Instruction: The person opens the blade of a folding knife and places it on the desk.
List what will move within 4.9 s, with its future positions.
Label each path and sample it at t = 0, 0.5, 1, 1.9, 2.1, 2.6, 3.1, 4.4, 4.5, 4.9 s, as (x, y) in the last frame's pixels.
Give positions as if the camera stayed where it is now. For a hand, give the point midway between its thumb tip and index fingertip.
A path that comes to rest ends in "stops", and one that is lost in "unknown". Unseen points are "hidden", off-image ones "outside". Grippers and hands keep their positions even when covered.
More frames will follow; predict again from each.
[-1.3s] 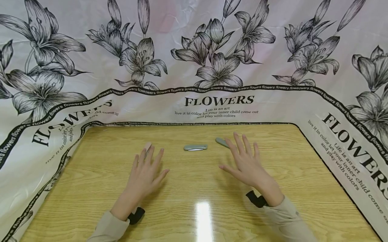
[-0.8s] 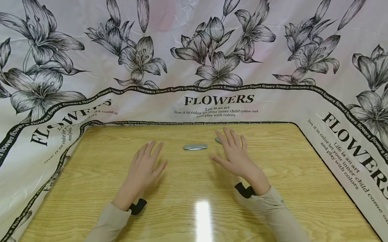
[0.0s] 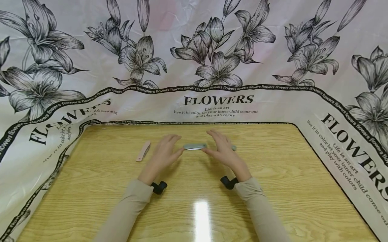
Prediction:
gray-green folding knife: (195, 147) (195, 147) (195, 147) (194, 148) (194, 147) (195, 147) (197, 154) (194, 174) stops
left hand: (186, 142) (192, 144) (192, 147) (192, 147) (191, 146) (190, 146) (190, 152) (195, 174) (195, 175) (196, 178)
right hand: (207, 140) (205, 143) (205, 147) (206, 146) (206, 145) (208, 146) (211, 153) (208, 171) (207, 171) (198, 174)

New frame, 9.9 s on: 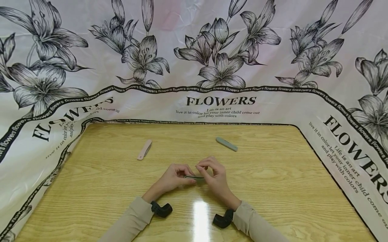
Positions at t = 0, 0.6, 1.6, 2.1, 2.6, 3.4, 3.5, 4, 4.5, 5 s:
gray-green folding knife: (197, 177) (200, 178) (202, 170) (199, 168) (194, 178) (191, 191) stops
left hand: (197, 180) (196, 179) (191, 172) (188, 170) (183, 175) (183, 181) (183, 181) (183, 181) (184, 181) (182, 176)
right hand: (201, 166) (212, 161) (230, 161) (227, 166) (223, 177) (220, 182) (219, 182) (218, 183) (218, 183) (218, 179)

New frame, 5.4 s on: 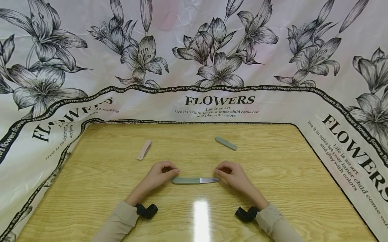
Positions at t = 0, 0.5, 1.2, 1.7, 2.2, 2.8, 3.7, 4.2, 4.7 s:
pink folding knife: (144, 150) (144, 150) (144, 150) (144, 150) (144, 150) (146, 149) (148, 148) (156, 146) (170, 145)
left hand: (182, 171) (176, 166) (150, 154) (142, 155) (144, 156) (146, 156) (148, 153) (156, 153) (169, 155)
right hand: (218, 170) (211, 161) (193, 141) (168, 137) (157, 140) (155, 143) (157, 138) (163, 131) (175, 130)

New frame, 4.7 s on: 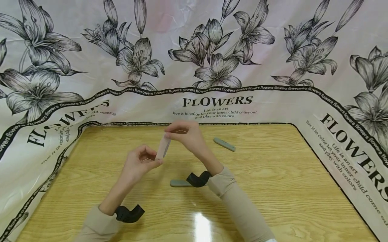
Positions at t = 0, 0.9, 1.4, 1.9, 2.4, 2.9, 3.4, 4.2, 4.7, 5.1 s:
pink folding knife: (163, 148) (184, 165) (186, 166) (188, 171) (186, 172) (187, 164) (191, 169) stops
left hand: (164, 158) (188, 155) (189, 159) (190, 164) (189, 164) (188, 157) (194, 161) (186, 159) stops
right hand: (168, 133) (185, 151) (191, 157) (192, 165) (192, 165) (196, 158) (196, 157) (201, 156) (199, 155) (202, 153)

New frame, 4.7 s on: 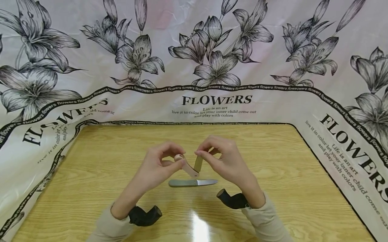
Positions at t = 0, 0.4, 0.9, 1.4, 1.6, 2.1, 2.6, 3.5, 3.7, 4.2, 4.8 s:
pink folding knife: (191, 169) (190, 169) (193, 165) (192, 164) (193, 164) (193, 164) (192, 159) (192, 148) (191, 146) (194, 148) (194, 157)
left hand: (188, 158) (187, 158) (188, 156) (184, 154) (185, 154) (181, 152) (178, 147) (172, 137) (171, 137) (173, 144) (178, 152)
right hand: (200, 154) (203, 152) (207, 148) (209, 144) (208, 145) (213, 145) (220, 144) (222, 147) (221, 147) (220, 146) (218, 154)

